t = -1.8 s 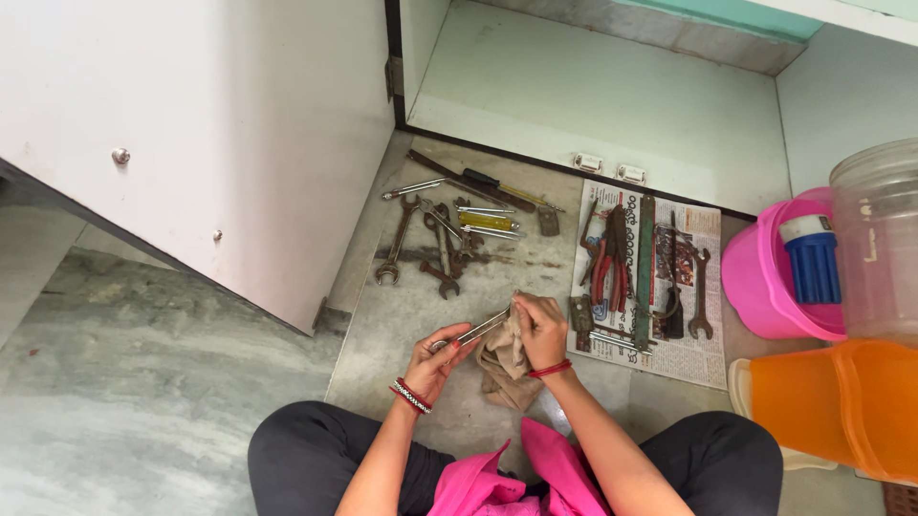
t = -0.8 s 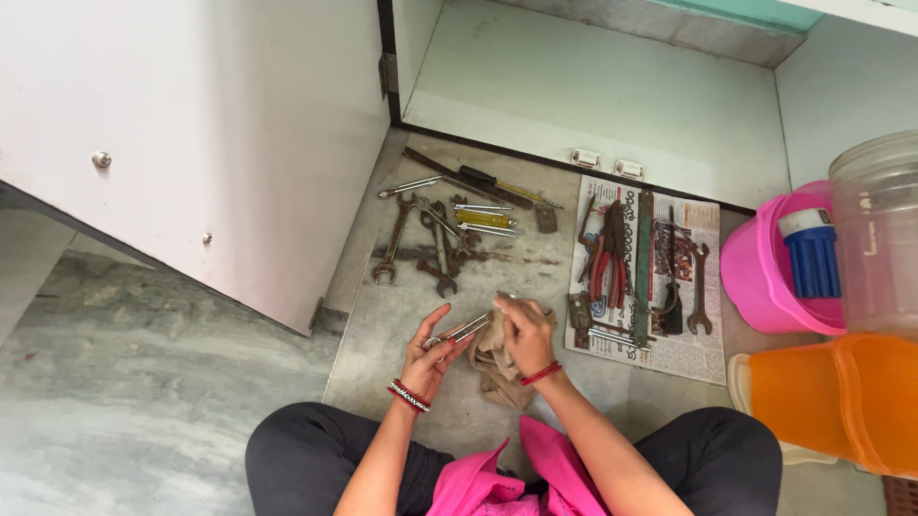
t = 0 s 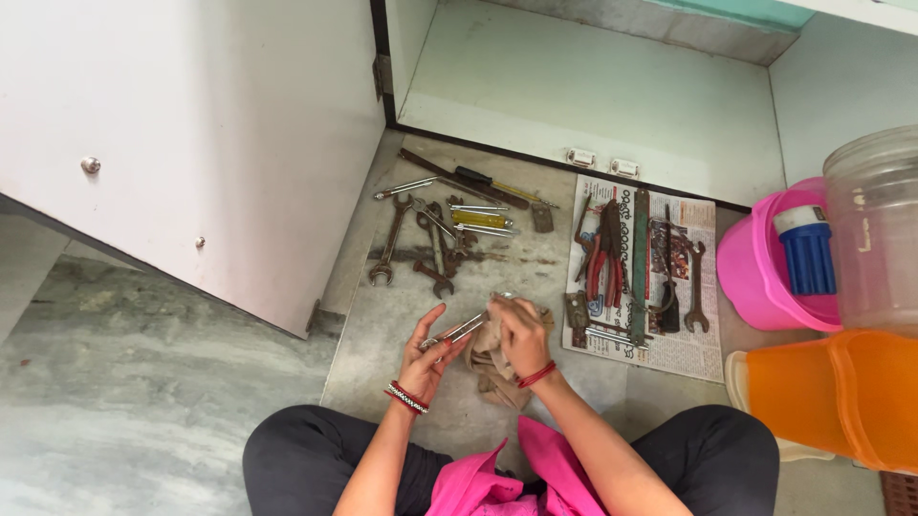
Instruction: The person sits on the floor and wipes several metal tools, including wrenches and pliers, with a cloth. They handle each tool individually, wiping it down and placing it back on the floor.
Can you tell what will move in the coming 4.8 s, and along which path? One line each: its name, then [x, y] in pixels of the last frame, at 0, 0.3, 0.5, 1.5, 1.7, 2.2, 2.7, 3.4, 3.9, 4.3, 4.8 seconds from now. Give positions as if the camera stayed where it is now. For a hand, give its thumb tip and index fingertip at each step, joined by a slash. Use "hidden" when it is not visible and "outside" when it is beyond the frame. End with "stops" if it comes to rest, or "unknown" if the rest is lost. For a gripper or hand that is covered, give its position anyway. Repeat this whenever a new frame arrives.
beige wiping cloth: [499, 357] [501, 356] [507, 348] [508, 349] [508, 349] [504, 354] [502, 358] [502, 356] [504, 354] [508, 349] [517, 342]
left hand: [449, 343]/[443, 307] [452, 344]/[446, 308] [449, 343]/[443, 306] [451, 342]/[445, 309] [450, 338]/[444, 307] [447, 339]/[443, 308] [452, 341]/[446, 310] [450, 342]/[447, 311] [448, 339]/[441, 306] [436, 330]/[443, 308] [431, 324]/[448, 307]
right hand: [507, 319]/[493, 302] [506, 318]/[492, 302] [490, 331]/[475, 317] [486, 333]/[473, 322] [485, 340]/[470, 329] [494, 329]/[479, 317] [513, 314]/[498, 301] [516, 311]/[507, 299] [498, 323]/[483, 311] [489, 334]/[474, 321] [475, 352]/[453, 338]

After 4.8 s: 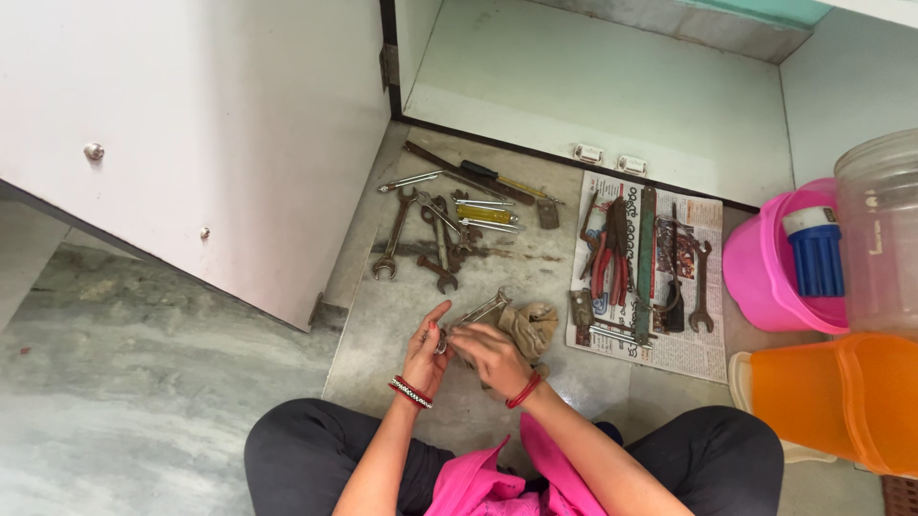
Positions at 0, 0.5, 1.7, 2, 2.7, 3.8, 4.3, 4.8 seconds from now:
beige wiping cloth: [518, 340] [517, 339] [503, 355] stops
left hand: [432, 320]/[449, 303] [434, 323]/[450, 306] [442, 327]/[450, 304] [442, 329]/[448, 303] [447, 325]/[466, 350] [473, 352]/[479, 349] [449, 332]/[467, 345] [468, 353]/[474, 337]
right hand: [475, 349]/[453, 334] [488, 342]/[464, 327] [500, 318]/[490, 308] [528, 299]/[521, 285] [528, 307]/[526, 291] [517, 297]/[514, 288] [506, 313]/[494, 297] [507, 315]/[495, 300]

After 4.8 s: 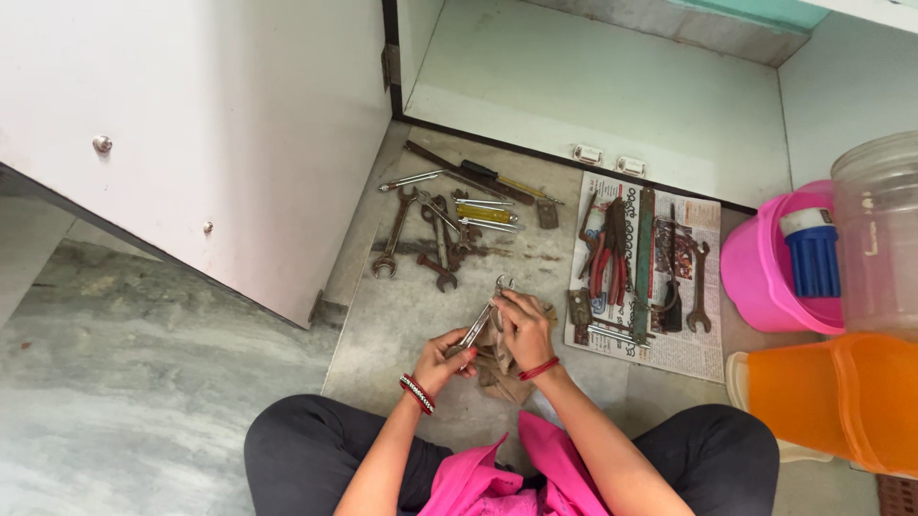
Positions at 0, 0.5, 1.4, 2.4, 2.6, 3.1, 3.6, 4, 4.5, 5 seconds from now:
beige wiping cloth: [503, 354] [514, 339] [513, 344] [502, 362] [504, 358] [513, 341] [503, 363] [506, 358] stops
left hand: [469, 351]/[475, 335] [439, 330]/[458, 334] [443, 346]/[459, 333] [451, 350]/[469, 339] [448, 347]/[464, 334] [442, 345]/[459, 331] [452, 350]/[470, 339] [456, 351]/[473, 342] [464, 357]/[472, 339] [466, 358]/[463, 327]
right hand: [508, 314]/[496, 298] [478, 346]/[460, 333] [484, 348]/[469, 333] [518, 314]/[506, 298] [498, 328]/[483, 315] [481, 349]/[464, 338] [526, 312]/[513, 296] [535, 304]/[523, 285] [533, 296]/[525, 288] [533, 295]/[530, 282]

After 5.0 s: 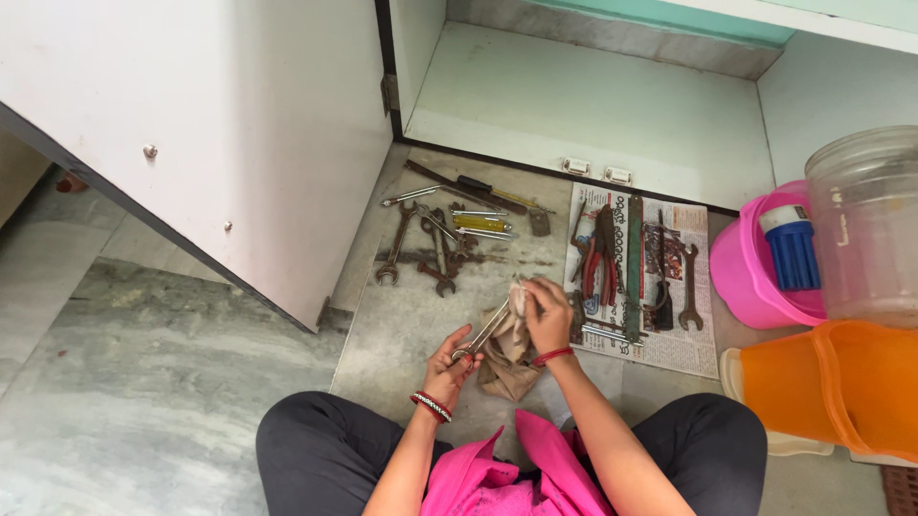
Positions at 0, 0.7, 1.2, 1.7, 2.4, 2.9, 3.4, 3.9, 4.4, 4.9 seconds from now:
shiny silver open-ended wrench: [488, 325] [487, 323] [486, 322] [486, 324] [485, 320] [465, 314] [475, 318] [477, 325] stops
beige wiping cloth: [508, 351] [506, 356] [506, 354] [507, 353] [507, 353] [516, 334] [506, 342] [501, 354] stops
left hand: [471, 358]/[467, 329] [472, 358]/[472, 333] [471, 357]/[471, 332] [472, 358]/[473, 333] [470, 356]/[462, 325] [470, 356]/[457, 322] [436, 344]/[453, 321] [460, 346]/[454, 337] [469, 354]/[471, 353] [471, 352]/[473, 350]
right hand: [531, 293]/[527, 281] [522, 305]/[510, 292] [525, 299]/[518, 288] [500, 313]/[496, 299] [506, 321]/[491, 306] [470, 344]/[461, 335] [482, 325]/[481, 309] [501, 313]/[502, 304] [520, 297]/[522, 288] [507, 321]/[494, 305]

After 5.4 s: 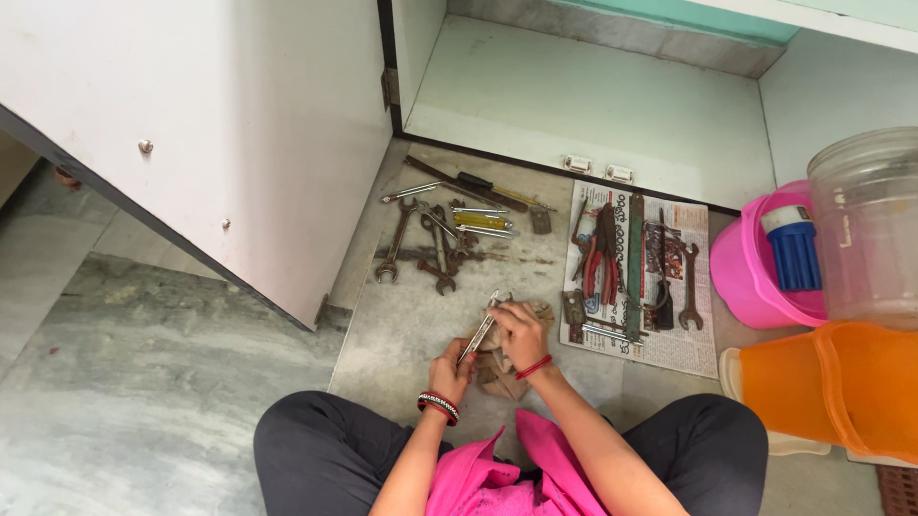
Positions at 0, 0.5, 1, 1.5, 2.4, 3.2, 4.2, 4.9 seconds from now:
left hand: [472, 354]/[473, 348] [472, 355]/[474, 347] [476, 356]/[478, 349] [474, 354]/[475, 347] [478, 352]/[471, 365] [475, 351]/[491, 358] stops
right hand: [503, 321]/[491, 309] [501, 320]/[489, 309] [510, 305]/[507, 297] [520, 297]/[518, 290] [519, 294]/[519, 285] [514, 302]/[508, 289] [508, 311]/[499, 293] [515, 306]/[506, 286]

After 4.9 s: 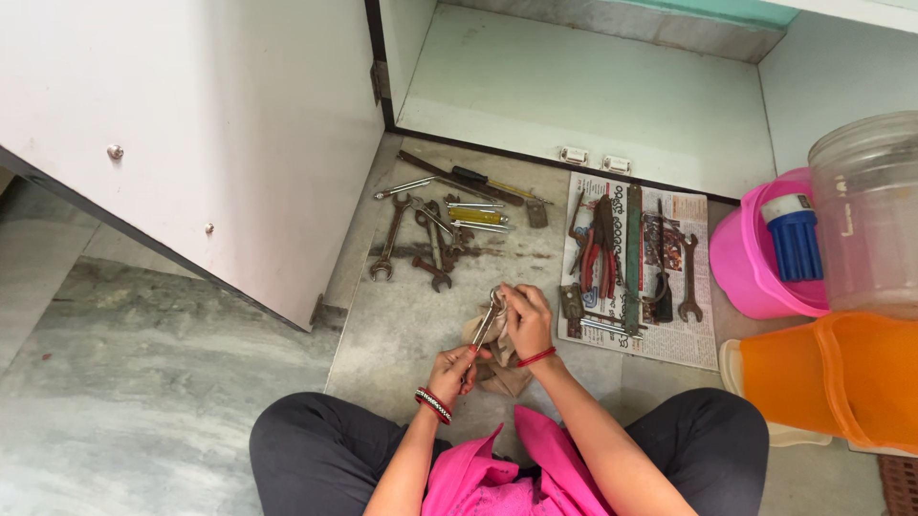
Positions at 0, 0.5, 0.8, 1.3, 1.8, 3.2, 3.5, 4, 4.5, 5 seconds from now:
shiny silver open-ended wrench: [482, 331] [477, 332] [466, 331] [481, 329] [483, 329] [473, 334] [465, 332] [465, 336] [448, 326] [513, 295]
beige wiping cloth: [503, 353] [503, 353] [511, 336] [501, 353] [501, 352] [504, 351] [514, 333] [515, 334] [511, 337] [500, 353]
left hand: [472, 348]/[487, 358] [468, 345]/[485, 354] [460, 341]/[478, 348] [470, 344]/[478, 344] [470, 344]/[477, 342] [462, 341]/[483, 345] [453, 338]/[474, 339] [444, 335]/[474, 343] [451, 338]/[454, 354] [519, 330]/[510, 327]
right hand: [512, 304]/[503, 284] [512, 300]/[506, 287] [481, 329]/[470, 317] [516, 299]/[509, 284] [519, 294]/[513, 283] [503, 303]/[497, 292] [485, 328]/[470, 315] [485, 332]/[469, 319] [476, 332]/[471, 321] [507, 309]/[512, 310]

